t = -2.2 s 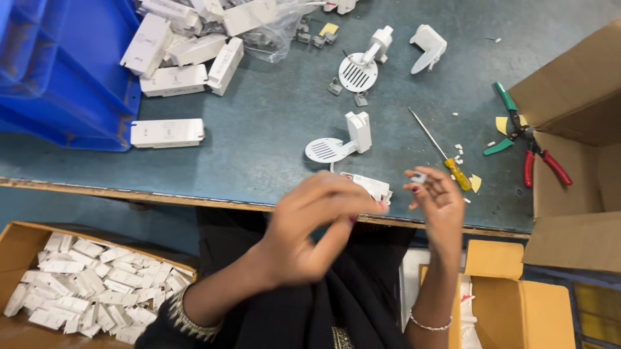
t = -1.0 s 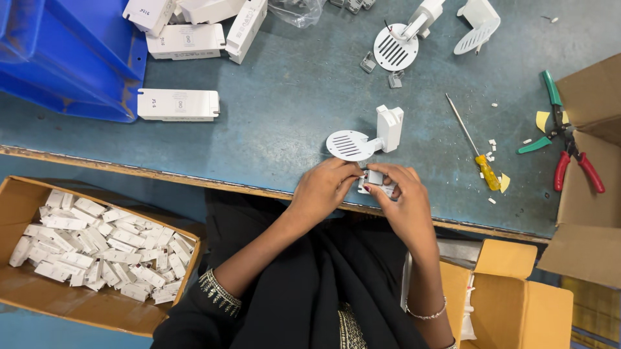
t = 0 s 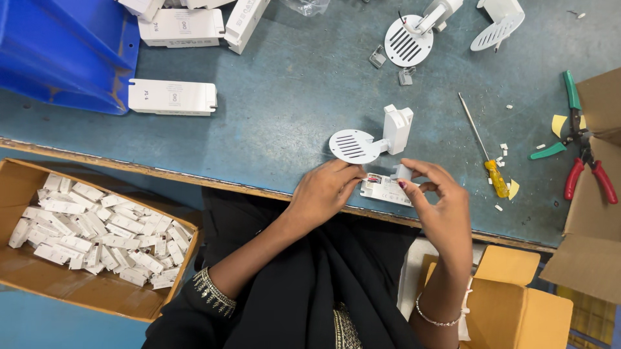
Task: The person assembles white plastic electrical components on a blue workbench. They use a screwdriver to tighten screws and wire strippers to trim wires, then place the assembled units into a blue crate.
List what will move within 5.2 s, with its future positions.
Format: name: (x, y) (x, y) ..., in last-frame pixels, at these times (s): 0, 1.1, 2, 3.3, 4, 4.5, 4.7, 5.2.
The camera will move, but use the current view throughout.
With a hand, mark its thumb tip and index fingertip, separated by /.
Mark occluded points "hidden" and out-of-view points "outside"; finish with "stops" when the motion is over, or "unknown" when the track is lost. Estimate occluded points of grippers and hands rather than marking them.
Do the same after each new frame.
small grey plastic cap: (404, 174) (381, 181) (380, 188) hidden hidden hidden hidden hidden
white rectangular LED driver: (387, 190) (384, 180) (393, 208) (401, 192) (392, 191) (389, 197) (391, 202) (406, 208)
left hand: (359, 183)/(362, 174) (359, 180)/(363, 172) (369, 194)/(371, 173) (373, 185)/(374, 166) (364, 181)/(375, 163) (359, 180)/(369, 165) (361, 185)/(368, 166) (378, 192)/(372, 167)
right hand: (399, 183)/(403, 161) (377, 188)/(377, 169) (377, 201)/(390, 178) (379, 191)/(386, 169) (375, 185)/(383, 163) (376, 187)/(382, 166) (376, 188)/(383, 170) (410, 190)/(417, 176)

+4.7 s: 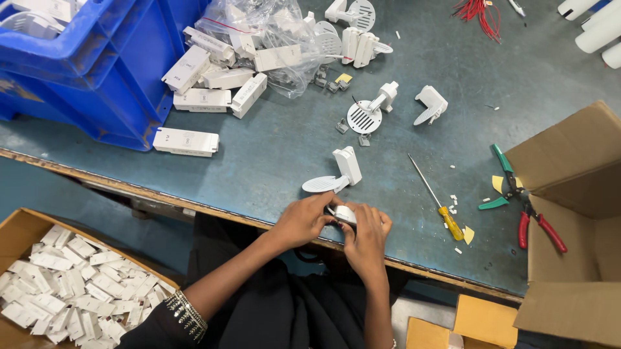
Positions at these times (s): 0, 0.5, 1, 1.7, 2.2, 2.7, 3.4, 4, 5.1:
white rectangular LED driver: (346, 215) (357, 216) (343, 111) hidden hidden hidden hidden hidden hidden
white track adapter with slotted disc: (338, 175) (338, 175) (309, 170) hidden hidden hidden hidden hidden hidden
left hand: (331, 218)/(336, 201) (344, 224)/(340, 205) (301, 126)/(310, 123) unknown
right hand: (344, 224)/(348, 206) (369, 222)/(374, 210) (389, 219)/(393, 214) (383, 218)/(385, 215) (377, 213)/(378, 209) (372, 215)/(372, 214) (371, 215)/(370, 213) stops

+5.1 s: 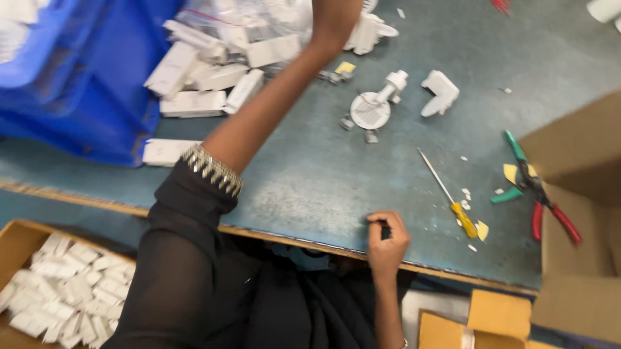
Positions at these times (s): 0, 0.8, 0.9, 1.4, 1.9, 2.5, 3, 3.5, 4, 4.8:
white rectangular LED driver: (170, 152) (170, 152) (173, 159) (368, 193) (390, 206) (386, 212) (353, 229) (347, 231) (356, 232) (356, 232)
white track adapter with slotted disc: hidden (287, 133) (282, 133) (286, 130) (288, 136) (288, 151) (290, 177) (290, 182) (289, 181) (304, 181)
left hand: outside (326, 146)/(330, 138) (320, 145)/(324, 132) (330, 149)/(329, 143) (329, 163)/(328, 155) (331, 178)/(326, 172) (330, 210)/(327, 206) (330, 215)/(326, 211) (331, 210)/(324, 203) (331, 215)/(330, 208)
right hand: (378, 220)/(374, 218) (184, 185)/(169, 149) (189, 180)/(169, 146) (389, 184)/(365, 180) (401, 205)/(396, 205) (401, 218)/(385, 191) (353, 238)/(359, 219) (343, 218)/(341, 214) (337, 215)/(337, 214) (342, 216)/(341, 215)

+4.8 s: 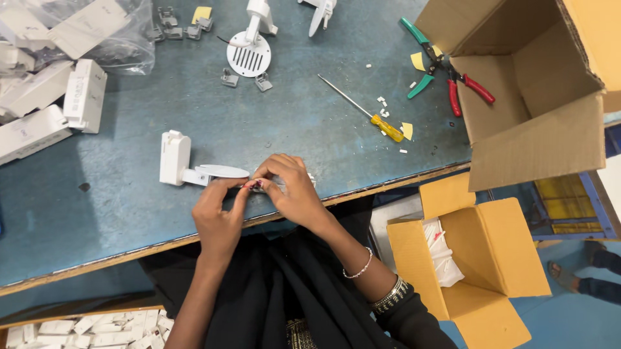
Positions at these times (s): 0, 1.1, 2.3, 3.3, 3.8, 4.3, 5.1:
white track adapter with slotted disc: (194, 167) (192, 175) (200, 187) stops
red-handled wire cutters: hidden (453, 75) (284, 244) (286, 239) (287, 239) (287, 240) (297, 239)
left hand: (247, 186)/(242, 179) (241, 196)/(244, 186) (236, 233)/(247, 223) (244, 235)/(245, 224) (244, 233)/(245, 223) stops
right hand: (257, 182)/(256, 182) (446, 97)/(467, 86) (295, 267)/(282, 264) (294, 257)/(289, 231) (295, 256)/(290, 230) (294, 256)/(290, 230) (294, 256)/(286, 242)

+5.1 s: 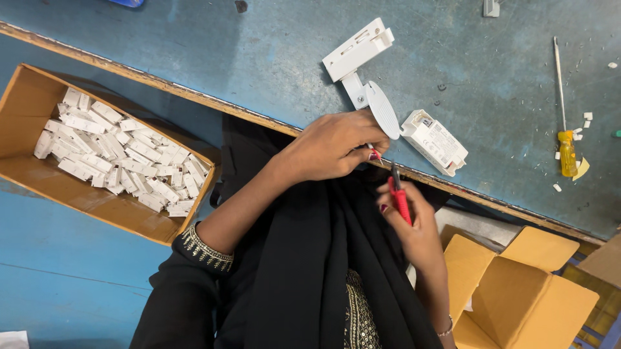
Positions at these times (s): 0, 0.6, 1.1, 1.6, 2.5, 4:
white track adapter with slotted disc: (362, 80) (354, 89) (333, 119) (334, 113) stops
red-handled wire cutters: (398, 194) (384, 190) (399, 180) (403, 161) (404, 164) (408, 169)
left hand: (370, 156)/(379, 147) (385, 154)/(391, 147) (402, 137)/(405, 127) (409, 124)/(406, 123) (411, 134)/(407, 133) (410, 139)/(405, 135)
right hand: (385, 208)/(382, 190) (370, 205)/(356, 184) (380, 192)/(379, 165) (379, 173)/(373, 147) (383, 174)/(376, 160) (387, 180)/(383, 162)

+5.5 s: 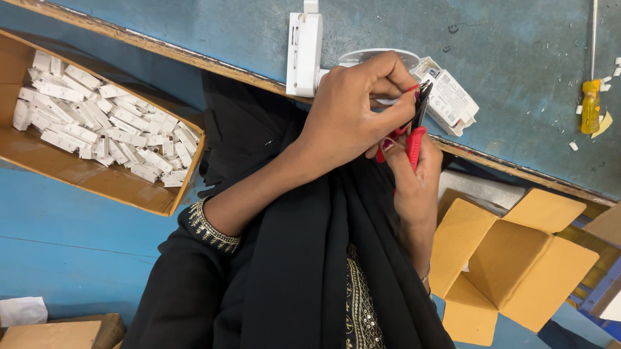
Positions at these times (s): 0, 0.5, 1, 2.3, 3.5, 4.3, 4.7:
right hand: (390, 143)/(380, 137) (388, 142)/(377, 134) (385, 141)/(374, 123) (389, 144)/(379, 136) (388, 151)/(383, 117) (386, 148)/(381, 115) (389, 146)/(382, 125)

